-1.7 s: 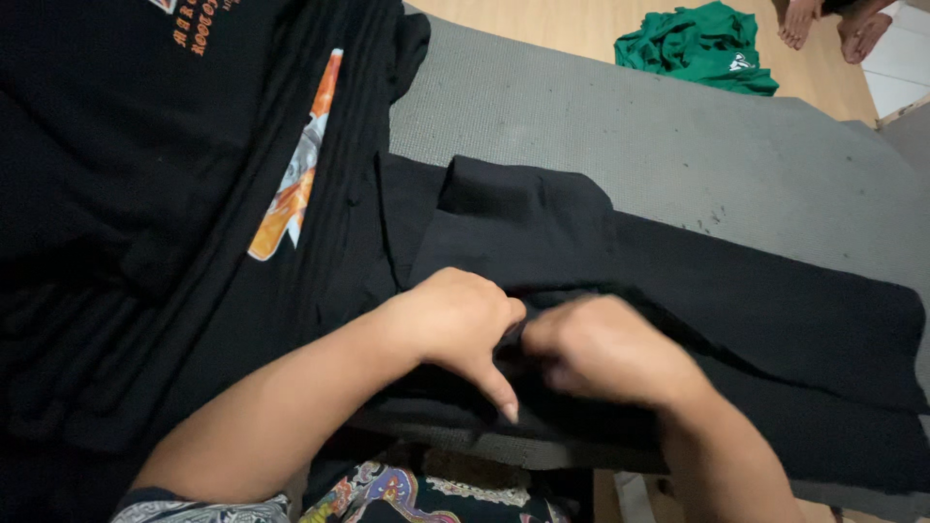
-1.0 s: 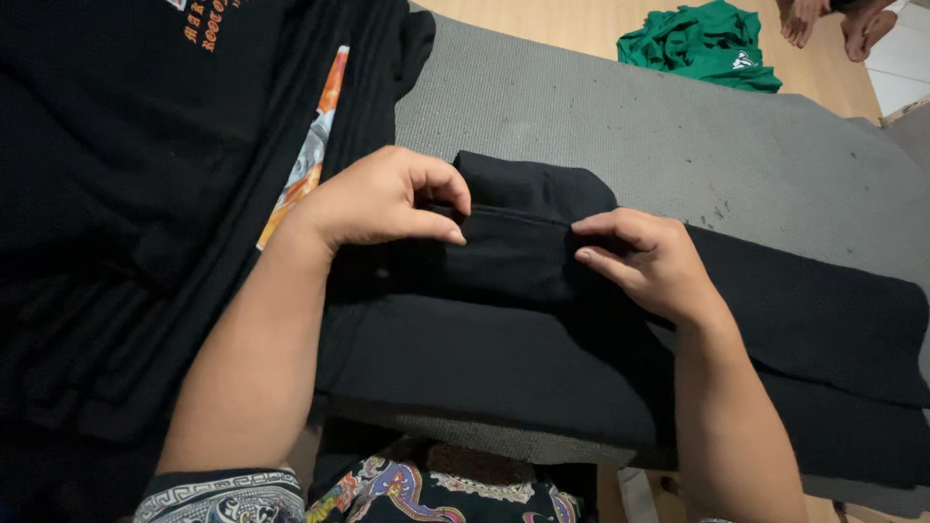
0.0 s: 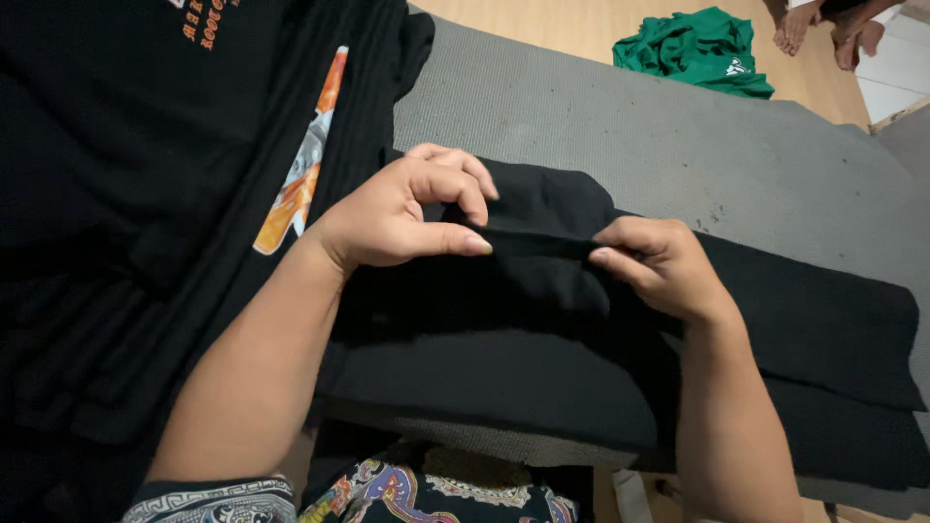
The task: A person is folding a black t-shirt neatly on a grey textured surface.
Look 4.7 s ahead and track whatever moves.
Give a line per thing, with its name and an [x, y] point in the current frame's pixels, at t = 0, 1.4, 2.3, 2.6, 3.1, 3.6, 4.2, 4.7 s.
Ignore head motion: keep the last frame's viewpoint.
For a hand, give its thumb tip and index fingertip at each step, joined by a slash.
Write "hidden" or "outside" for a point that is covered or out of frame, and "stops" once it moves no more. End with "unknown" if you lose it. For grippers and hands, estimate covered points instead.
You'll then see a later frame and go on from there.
black t-shirt with orange print: [610, 320] [608, 320] [612, 325] [607, 321] [606, 316] [610, 317] [612, 326] [608, 339]
left hand: [487, 260]/[479, 244] [494, 224]/[493, 212] [488, 181]/[501, 167] [471, 158]/[481, 163] [513, 227]/[542, 212] [549, 254]/[544, 250] [476, 168]/[465, 174] [437, 242]/[419, 232]
right hand: [594, 261]/[590, 258] [601, 264]/[610, 246] [629, 238]/[638, 221] [636, 210]/[625, 217] [594, 239]/[624, 189] [573, 265]/[580, 224] [641, 218]/[651, 206] [578, 333]/[581, 327]

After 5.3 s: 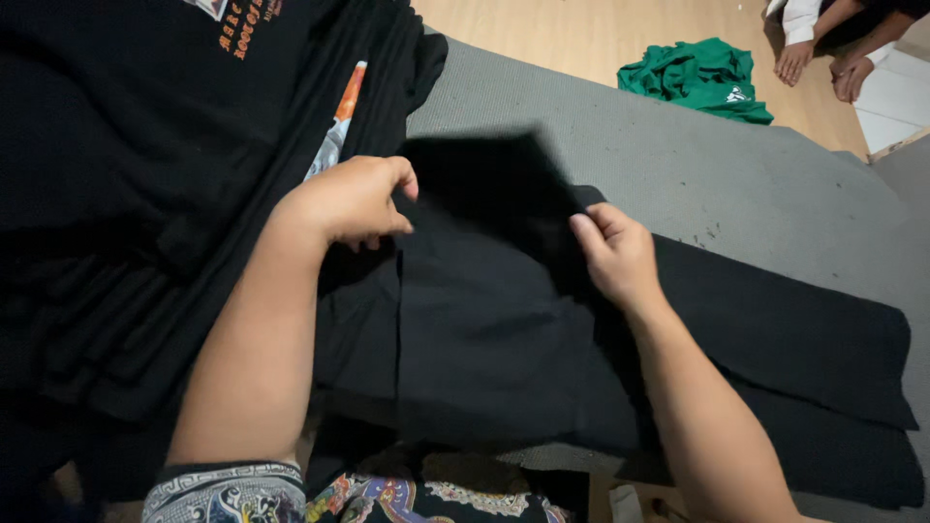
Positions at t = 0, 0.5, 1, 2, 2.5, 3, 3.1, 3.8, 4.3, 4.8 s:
left hand: [407, 244]/[409, 218] [418, 267]/[435, 221] [425, 225]/[441, 164] [494, 270]/[494, 251] [499, 300]/[491, 281] [492, 287]/[489, 270] [517, 339]/[521, 329] [536, 376]/[564, 360] [353, 100]/[352, 109] [411, 167]/[416, 154]
right hand: [579, 228]/[576, 228] [587, 226]/[579, 228] [584, 230]/[580, 229] [572, 345]/[589, 329] [599, 319]/[605, 314] [566, 318]/[578, 289] [562, 293]/[577, 281] [607, 255]/[607, 261] [606, 259]/[612, 229] [611, 260]/[616, 228]

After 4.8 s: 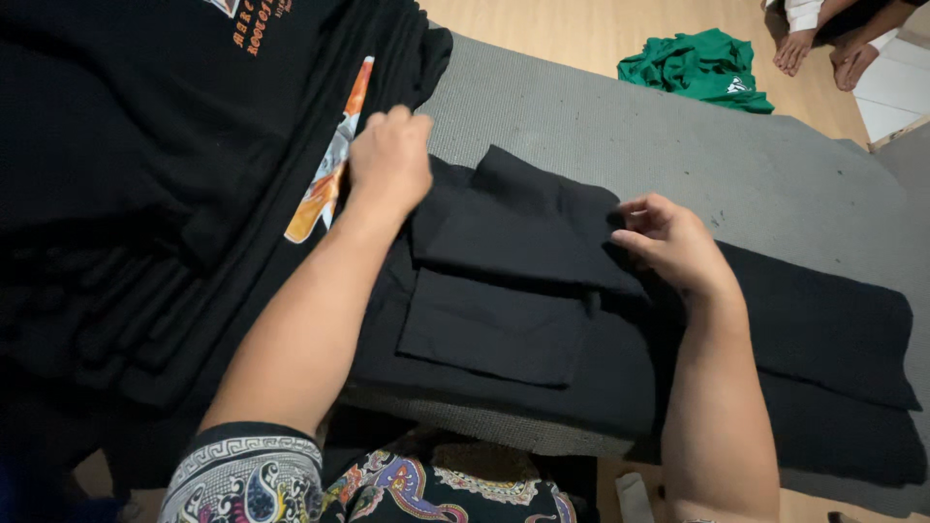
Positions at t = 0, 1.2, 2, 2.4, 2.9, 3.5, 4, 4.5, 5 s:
left hand: [418, 161]/[423, 149] [506, 195]/[484, 207] [465, 248]/[462, 181] [464, 238]/[462, 161] [492, 208]/[487, 169] [459, 199]/[442, 189] [380, 114]/[377, 113] [423, 162]/[405, 162] [480, 177]/[470, 150]
right hand: [616, 249]/[620, 218] [633, 232]/[626, 216] [596, 255]/[593, 240] [620, 298]/[602, 254] [597, 254]/[596, 239] [592, 251]/[586, 236] [604, 239]/[599, 230] [589, 245]/[585, 233] [579, 271]/[575, 262]

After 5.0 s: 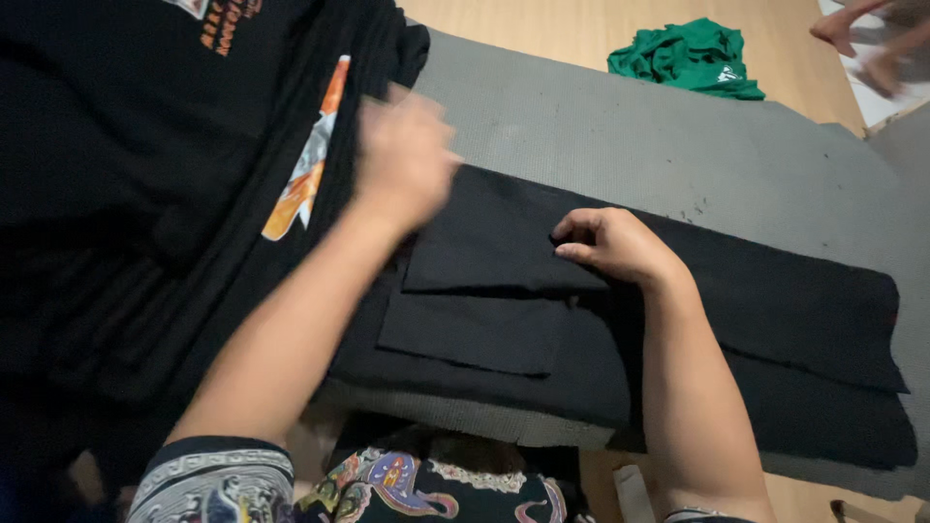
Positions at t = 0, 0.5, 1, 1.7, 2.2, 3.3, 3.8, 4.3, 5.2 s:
black t-shirt with orange print: [599, 305] [593, 308] [572, 337] [573, 335] [556, 335] [565, 324] [589, 319] [594, 311] [597, 311]
left hand: [458, 170]/[447, 143] [424, 231]/[408, 205] [331, 389]/[326, 355] [390, 286]/[375, 279] [420, 229]/[418, 215] [345, 379]/[369, 347] [495, 273]/[493, 276] [420, 222]/[413, 217] [397, 152]/[401, 118]
right hand: [562, 261]/[557, 252] [562, 262]/[556, 246] [503, 286]/[499, 258] [493, 257]/[499, 250] [489, 255]/[502, 210] [495, 247]/[495, 224] [549, 240]/[570, 213] [550, 299]/[538, 280] [574, 257]/[582, 225]

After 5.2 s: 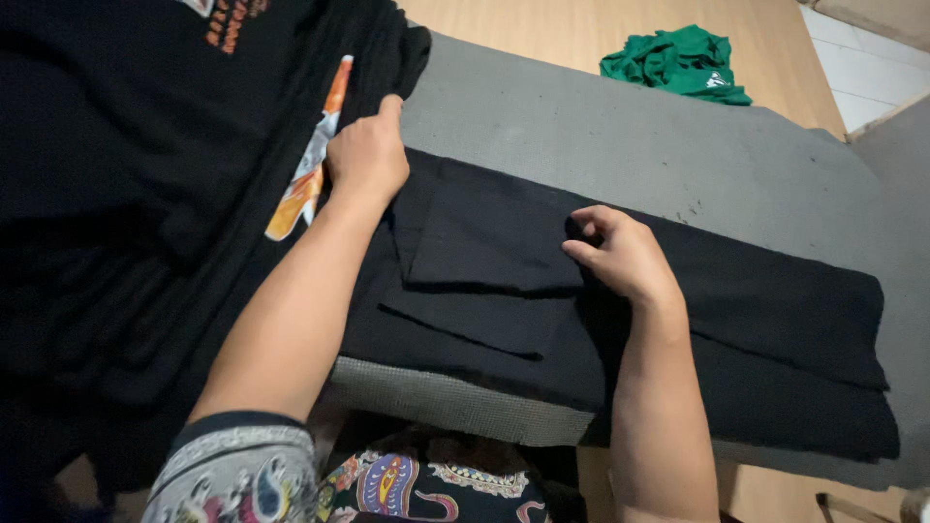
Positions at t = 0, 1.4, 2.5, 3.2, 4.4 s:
left hand: [394, 153]/[398, 119] [513, 269]/[501, 199] [495, 233]/[478, 182] [696, 314]/[709, 291] [795, 409]/[806, 358]
right hand: [570, 257]/[577, 225] [569, 286]/[586, 242] [749, 293]/[780, 270] [746, 291]/[747, 268] [848, 351]/[871, 364]

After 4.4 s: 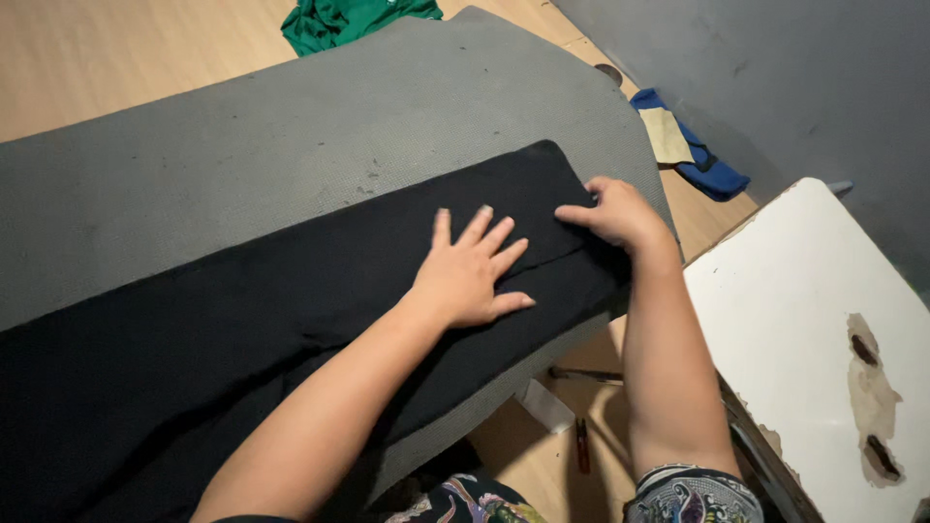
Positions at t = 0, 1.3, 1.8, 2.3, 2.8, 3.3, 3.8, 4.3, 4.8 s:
black t-shirt with orange print: [320, 341] [287, 357] [273, 362] [266, 365] [247, 378] [111, 408] [140, 398] [255, 344] [257, 354]
left hand: [532, 310]/[526, 252] [412, 235]/[382, 184] [444, 251]/[441, 220] [460, 328]/[408, 229] [406, 267]/[394, 255] outside [0, 457]/outside [160, 409]/[140, 362] [161, 426]/[140, 385]
right hand: [556, 219]/[584, 211] [435, 244]/[449, 200] [488, 383]/[475, 345] [531, 315]/[551, 311] [393, 395]/[397, 392] [307, 480]/[254, 446] [367, 419]/[289, 382] [433, 326]/[413, 276] [445, 340]/[415, 282]

